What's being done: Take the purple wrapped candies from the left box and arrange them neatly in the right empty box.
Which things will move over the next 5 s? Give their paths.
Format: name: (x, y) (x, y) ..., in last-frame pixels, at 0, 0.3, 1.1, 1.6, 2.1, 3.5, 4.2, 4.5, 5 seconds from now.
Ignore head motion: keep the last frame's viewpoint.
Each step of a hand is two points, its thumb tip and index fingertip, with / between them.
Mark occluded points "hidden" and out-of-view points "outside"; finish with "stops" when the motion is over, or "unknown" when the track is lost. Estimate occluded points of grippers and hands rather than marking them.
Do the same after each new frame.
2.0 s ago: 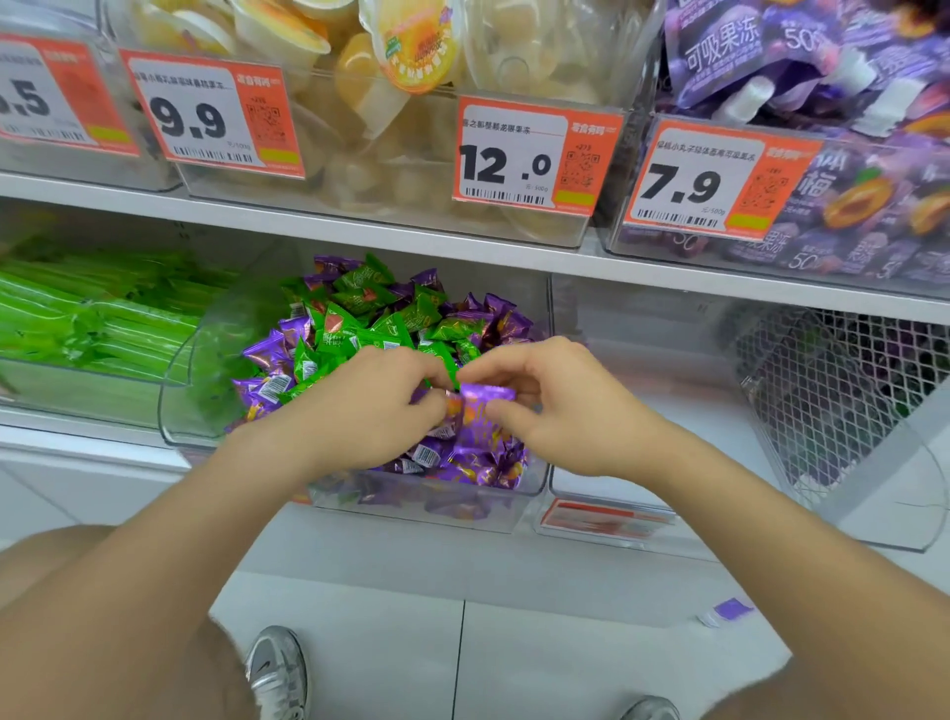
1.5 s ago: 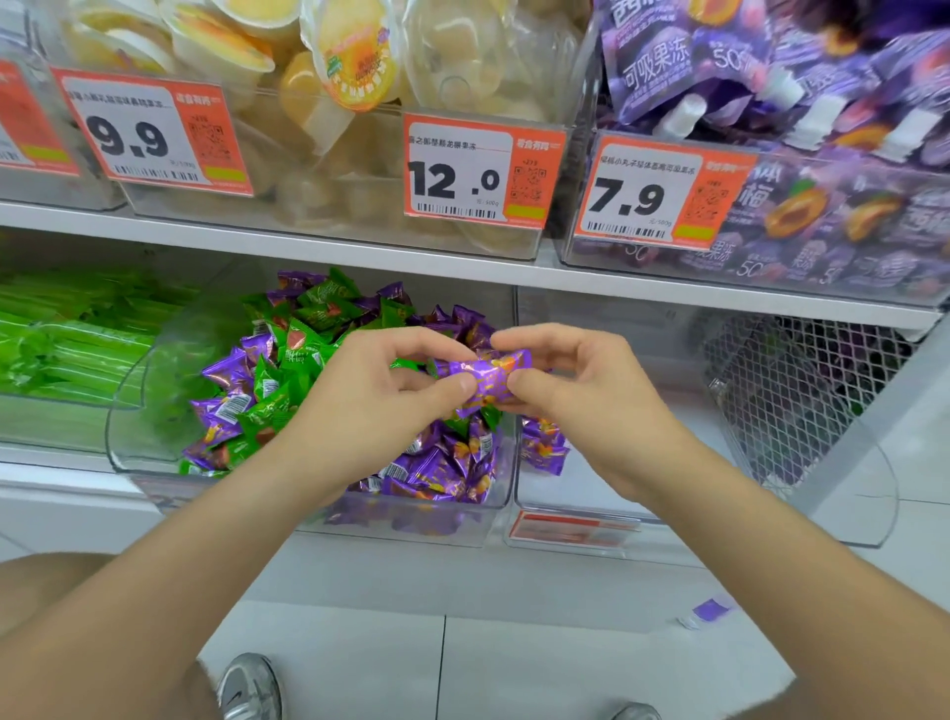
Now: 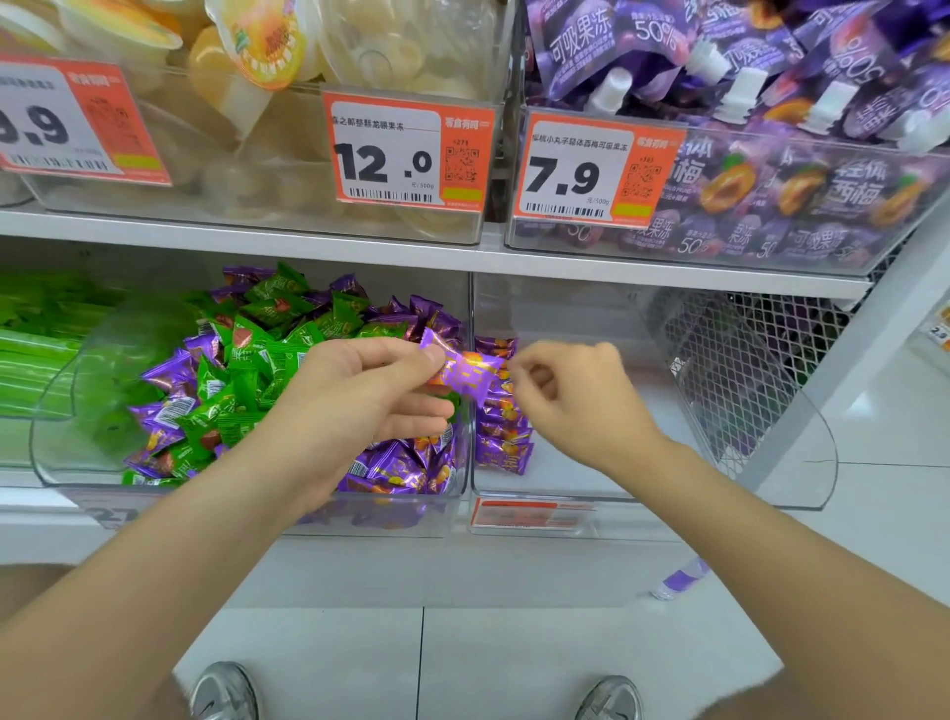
purple wrapped candy: (460, 368) (479, 386) (501, 472) stops
purple wrapped candy: hidden hidden hidden hidden hidden (516, 466) (508, 484) stops
purple wrapped candy: hidden hidden hidden hidden hidden (451, 366) (482, 387) (495, 405) (522, 434)
left hand: (438, 355)/(445, 368) (464, 376)/(473, 382) (453, 415)/(463, 410) (394, 388)/(407, 398) (307, 448)/(365, 430) (450, 371)/(467, 355) (470, 399)/(481, 372) (476, 367)/(486, 392) (486, 401)/(489, 407)
right hand: (518, 380)/(513, 383) (481, 390)/(480, 382) (511, 477)/(510, 458) (513, 392)/(516, 397) (352, 494)/(393, 480) (547, 471)/(523, 459) (530, 408)/(522, 411) (498, 425)/(497, 387) (544, 436)/(534, 439)

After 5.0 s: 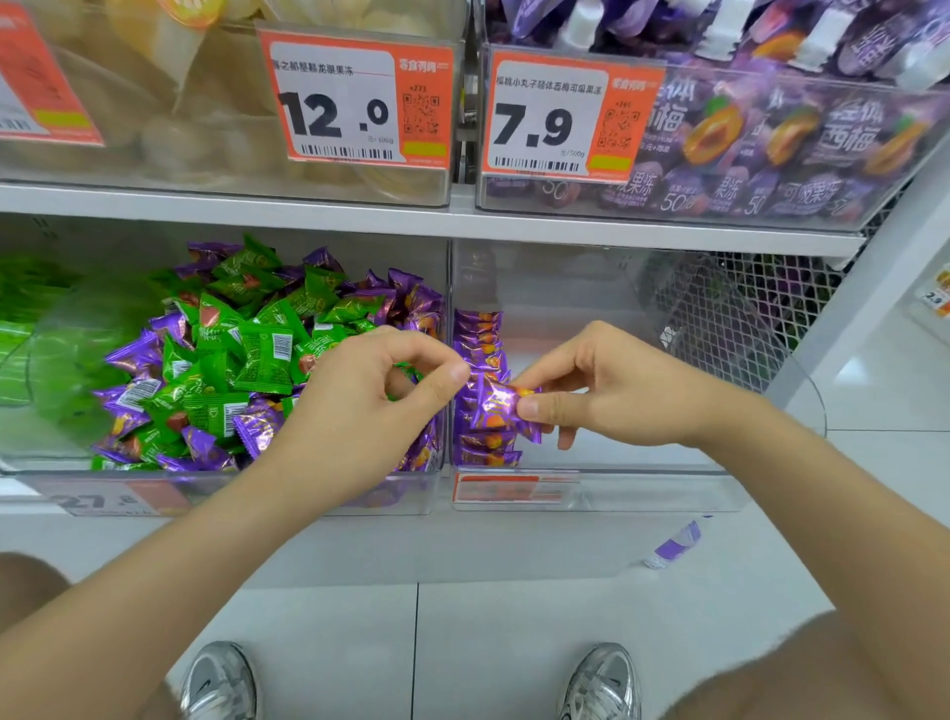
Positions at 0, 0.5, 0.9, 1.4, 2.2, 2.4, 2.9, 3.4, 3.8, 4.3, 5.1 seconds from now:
purple wrapped candy: (500, 407) (483, 458) stops
purple wrapped candy: hidden hidden hidden hidden (391, 360) (417, 356) (538, 330) (521, 323) (513, 324) stops
left hand: (460, 372)/(464, 379) (437, 388)/(462, 375) (396, 359)/(421, 354) (409, 464)/(377, 418) (424, 394)/(408, 349) (432, 368)/(416, 347) (457, 327)/(449, 289) (453, 317)/(451, 291) (452, 313)/(453, 286) (426, 326)/(432, 310) (435, 337)/(409, 290)
right hand: (523, 408)/(514, 411) (536, 456)/(503, 462) (526, 434)/(516, 439) (467, 366)/(447, 381) (406, 353)/(389, 340) (437, 353)/(436, 352) (539, 339)/(554, 331) (527, 325)/(540, 322) (527, 325)/(541, 319) (534, 312)/(532, 312) (470, 300)/(450, 310)

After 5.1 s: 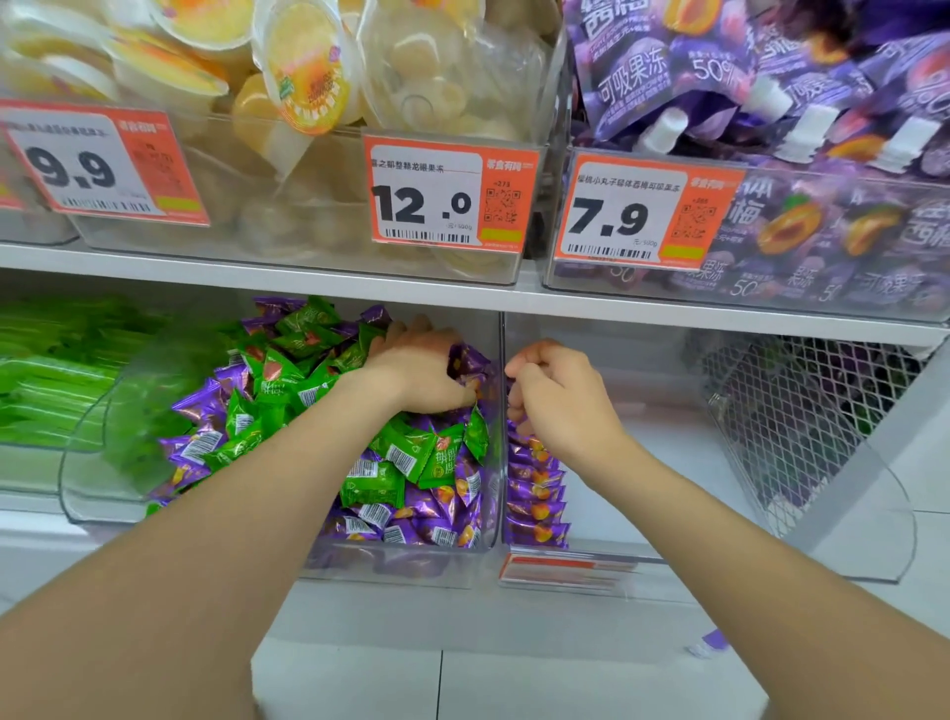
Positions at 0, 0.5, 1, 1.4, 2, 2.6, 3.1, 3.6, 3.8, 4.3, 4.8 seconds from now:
purple wrapped candy: hidden hidden hidden (462, 374) (492, 382) (600, 406) (574, 395) (572, 391) (568, 391) (567, 390) hidden
purple wrapped candy: hidden hidden hidden hidden hidden (506, 408) (505, 399) (504, 401) (503, 400) (504, 400) (524, 386)
left hand: (484, 399)/(458, 350) (425, 397)/(450, 406) (462, 451)/(481, 381) (468, 395)/(472, 366) (466, 364)/(475, 381) (534, 405)/(527, 376) (535, 390)/(522, 372) (535, 392)/(523, 374) (534, 391)/(519, 374) (534, 405)/(515, 367) (532, 402)/(520, 359)
right hand: (526, 370)/(506, 379) (515, 379)/(501, 371) (526, 383)/(501, 374) (515, 387)/(493, 358) (489, 408)/(486, 383) (608, 417)/(603, 399) (579, 409)/(582, 374) (561, 405)/(587, 375) (567, 408)/(576, 373) (573, 406)/(579, 371) (547, 400)/(530, 355)

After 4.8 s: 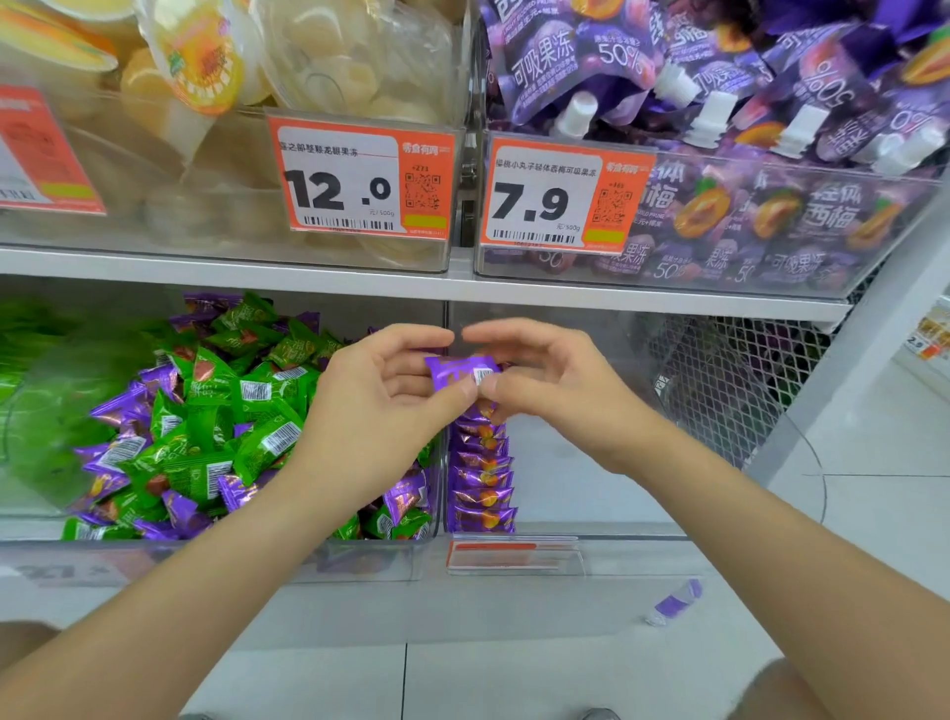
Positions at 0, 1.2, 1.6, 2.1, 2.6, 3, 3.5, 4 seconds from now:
purple wrapped candy: (463, 374) (517, 401) (513, 398) hidden hidden hidden (515, 399) (515, 399)
purple wrapped candy: hidden hidden hidden hidden (383, 347) (430, 353) (561, 390) (523, 409)
purple wrapped candy: hidden hidden hidden hidden hidden (402, 386) (451, 380) (454, 386)
left hand: (468, 389)/(456, 347) (427, 385)/(445, 364) (364, 399)/(385, 354) (403, 404)/(432, 364) (369, 347)/(397, 327) (420, 404)/(423, 342) (454, 387)/(459, 365) (466, 382)/(465, 362)
right hand: (485, 387)/(468, 343) (534, 403)/(525, 394) (532, 401)/(522, 384) (471, 391)/(459, 392) (481, 362)/(458, 353) (447, 369)/(448, 355) (552, 401)/(552, 383) (541, 414)/(526, 394)

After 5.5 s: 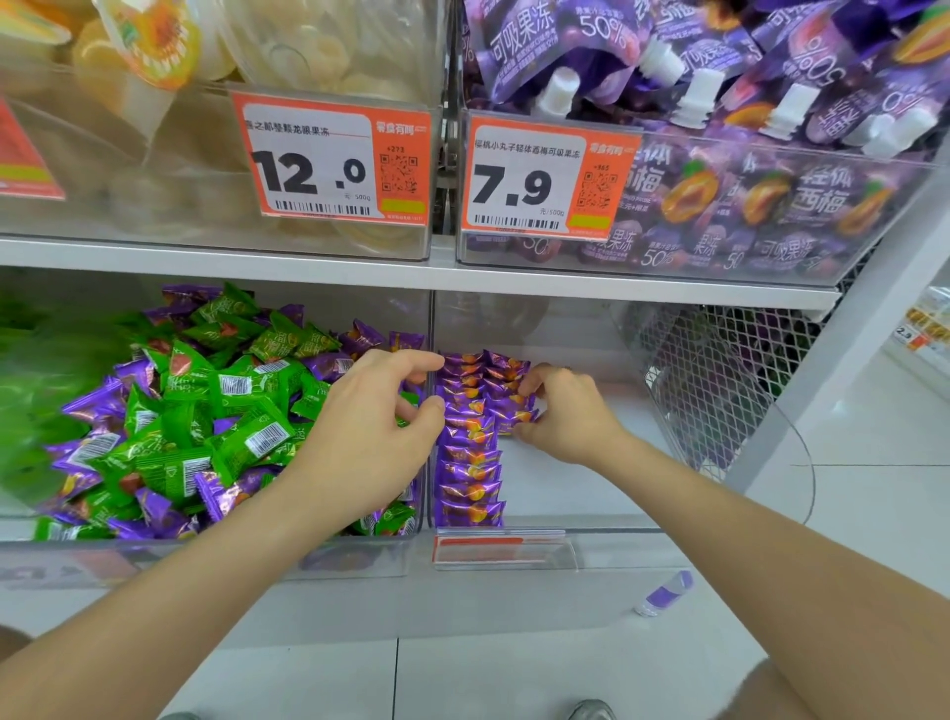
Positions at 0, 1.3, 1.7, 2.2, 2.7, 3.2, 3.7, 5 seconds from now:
purple wrapped candy: hidden (371, 491) (406, 369) (526, 367) (522, 432) (518, 433) (518, 445) (518, 445)
purple wrapped candy: hidden hidden (359, 454) (427, 384) (443, 383) (447, 388) (474, 398) (521, 461)
left hand: (437, 389)/(446, 349) (329, 474)/(368, 440) (374, 461)/(359, 437) (420, 368)/(432, 371) (437, 391)/(461, 359) (437, 390)/(469, 358) (467, 399)/(466, 384) (419, 392)/(435, 387)
right hand: (514, 427)/(525, 396) (376, 507)/(347, 467) (437, 373)/(389, 366) (528, 375)/(525, 379) (539, 434)/(530, 431) (530, 436)/(524, 429) (510, 368)/(502, 384) (532, 428)/(522, 416)

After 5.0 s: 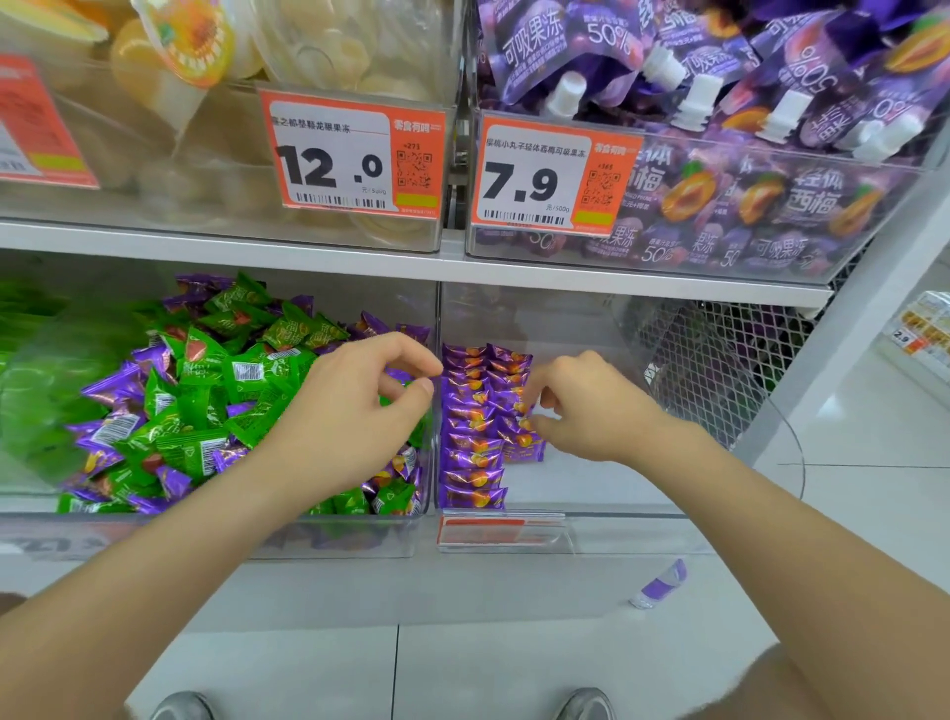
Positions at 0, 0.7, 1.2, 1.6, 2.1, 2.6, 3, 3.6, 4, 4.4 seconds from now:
purple wrapped candy: hidden hidden (339, 408) (346, 385) (450, 373) (583, 433) (530, 454) (523, 461) (538, 473) hidden
purple wrapped candy: hidden hidden hidden (252, 379) (398, 353) (434, 381) (447, 396) (452, 407) (489, 419) (542, 456)
left hand: (428, 380)/(443, 375) (217, 504)/(266, 455) (253, 501)/(276, 439) (259, 384)/(289, 368) (437, 377)/(442, 348) (460, 390)/(466, 341) (472, 412)/(459, 355) (477, 425)/(471, 376) (514, 454)/(510, 392) (462, 421)/(479, 386)
right hand: (534, 418)/(525, 407) (410, 440)/(386, 442) (346, 399)/(335, 388) (380, 367)/(348, 359) (465, 378)/(442, 382) (557, 431)/(562, 419) (547, 458)/(529, 443) (537, 458)/(531, 442) (498, 425)/(476, 417) (541, 473)/(543, 448)

